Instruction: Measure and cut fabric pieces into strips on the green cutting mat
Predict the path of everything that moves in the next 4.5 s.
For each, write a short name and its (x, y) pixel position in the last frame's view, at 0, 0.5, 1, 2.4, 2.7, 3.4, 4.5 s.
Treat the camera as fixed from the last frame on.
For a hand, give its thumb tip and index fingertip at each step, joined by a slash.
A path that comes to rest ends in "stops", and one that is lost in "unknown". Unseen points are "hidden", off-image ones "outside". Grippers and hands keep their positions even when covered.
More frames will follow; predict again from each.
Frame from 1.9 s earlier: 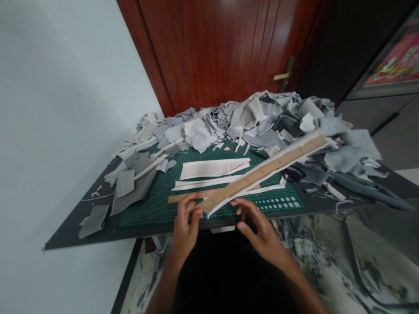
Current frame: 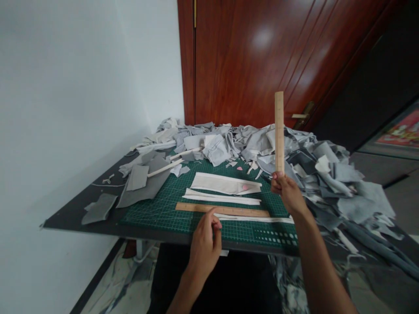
light wooden ruler: (280, 137) (262, 170) (260, 179) (268, 185) stops
left hand: (215, 226)/(220, 209) (213, 227)/(224, 223) (192, 205)/(197, 200) (192, 205)/(191, 192) (192, 205)/(191, 193) (202, 178)/(206, 167) (203, 164)/(201, 171)
right hand: (278, 171)/(274, 179) (281, 195)/(278, 198) (282, 199)/(282, 193) unknown

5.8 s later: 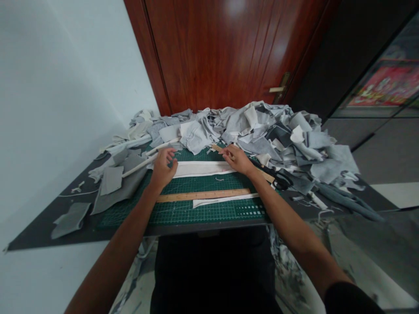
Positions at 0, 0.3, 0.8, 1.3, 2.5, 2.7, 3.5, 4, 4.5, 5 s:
reddish wooden ruler: (204, 194) (204, 194) (204, 194) (204, 194) (194, 191) (196, 165) (204, 172) (213, 135) (174, 147) (183, 152)
left hand: (175, 161)/(177, 153) (188, 170)/(195, 171) (194, 178)/(202, 182) (194, 179)/(201, 182) (152, 157)/(156, 151) (139, 154)/(133, 145) (191, 173)/(194, 173) (184, 160)/(183, 162) (202, 167)/(205, 175) (204, 169)/(209, 173)
right hand: (222, 157)/(218, 156) (209, 200)/(209, 192) (224, 172)/(222, 173) (218, 161)/(220, 162) (221, 184)/(218, 183) (220, 163)/(219, 165) (220, 172)/(217, 169) (225, 152)/(222, 137) (204, 164)/(197, 160) (207, 172)/(197, 159)

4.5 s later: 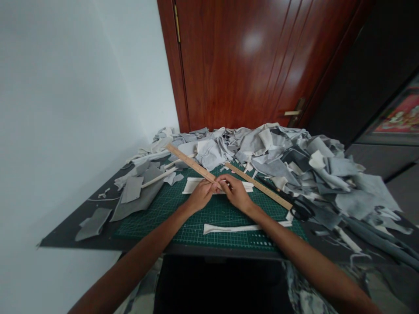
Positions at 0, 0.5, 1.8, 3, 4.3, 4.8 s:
reddish wooden ruler: (193, 164) (200, 168) (219, 185) (213, 188) (213, 181) (213, 180)
wide white fabric piece: (217, 187) (217, 187) (219, 187) (213, 195) (210, 192) (213, 192)
left hand: (217, 185)/(218, 193) (218, 187)/(222, 190) (216, 195)/(218, 198) (207, 204)/(210, 206) (208, 206)/(209, 209) (211, 202)/(209, 206)
right hand: (219, 182)/(212, 177) (220, 190)/(212, 175) (237, 187)/(233, 186) (224, 191)/(224, 189) (216, 181)/(215, 182) (216, 181)/(215, 181)

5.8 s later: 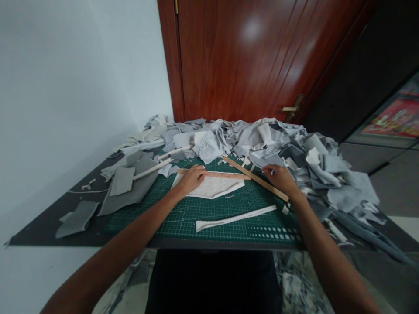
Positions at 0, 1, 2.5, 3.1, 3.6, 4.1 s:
light wooden ruler: (255, 179) (254, 177) (241, 176) (225, 174) (218, 181) (219, 180)
left hand: (203, 175)/(208, 177) (203, 175)/(209, 177) (200, 169)/(206, 167) (203, 179)/(207, 175) (202, 178)/(206, 180) (204, 181)/(204, 180)
right hand: (264, 171)/(261, 171) (225, 185)/(220, 186) (230, 179)/(224, 175) (229, 176)/(226, 176) (228, 183)/(223, 179) (238, 192)/(238, 191)

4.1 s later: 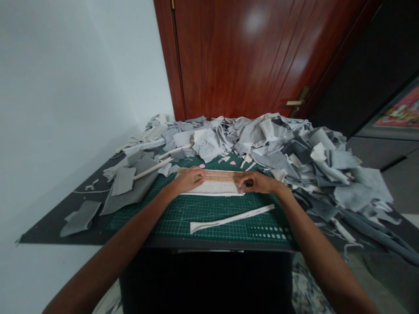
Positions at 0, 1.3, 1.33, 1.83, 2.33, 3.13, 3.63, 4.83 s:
light wooden ruler: (219, 179) (219, 177) (219, 177) (215, 179) (217, 178) (214, 179) (213, 179) (206, 178)
reddish wooden ruler: (217, 174) (218, 173) (217, 173) (215, 174) (217, 174) (214, 174) (213, 174) (207, 173)
pink tailor's chalk: (233, 163) (233, 163) (233, 163) (233, 161) (246, 158) (240, 159) (228, 160) (210, 175)
left hand: (204, 180)/(204, 179) (199, 179)/(206, 179) (198, 179)/(206, 180) (208, 181)/(211, 178) (209, 180)/(211, 177) (208, 180)/(214, 177) (210, 181)/(215, 177) (190, 177)/(189, 175)
right hand: (239, 191)/(239, 190) (237, 168)/(233, 165) (237, 167)/(233, 164) (232, 163)/(232, 163) (246, 155)/(248, 160) (236, 157)/(239, 161) (224, 160)/(228, 162) (208, 177)/(212, 177)

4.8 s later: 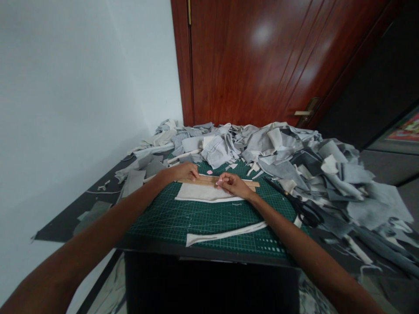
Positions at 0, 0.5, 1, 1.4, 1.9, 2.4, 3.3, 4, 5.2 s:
light wooden ruler: (213, 184) (216, 185) (222, 185) (219, 186) (219, 185) (219, 185) (221, 185) (233, 186) (218, 183)
reddish wooden ruler: (215, 179) (242, 182) (224, 180) (222, 180) (222, 180) (222, 181) (223, 180) (234, 181) (220, 179)
white fabric strip with flared end: (228, 233) (228, 233) (218, 236) (211, 239) stops
pink tailor's chalk: (219, 181) (202, 176) (191, 180) (187, 182) (185, 182) (186, 183) (191, 182) (205, 184) (237, 187)
left hand: (198, 182)/(196, 180) (197, 181)/(197, 180) (198, 177)/(201, 171) (195, 180)/(193, 180) unknown
right hand: (217, 183)/(220, 183) (201, 175)/(204, 176) (189, 180)/(192, 183) (184, 182)/(187, 183) (184, 182)/(184, 182) (186, 184)/(185, 183) (192, 184)/(191, 183) (205, 184)/(205, 186) (238, 189)/(239, 190)

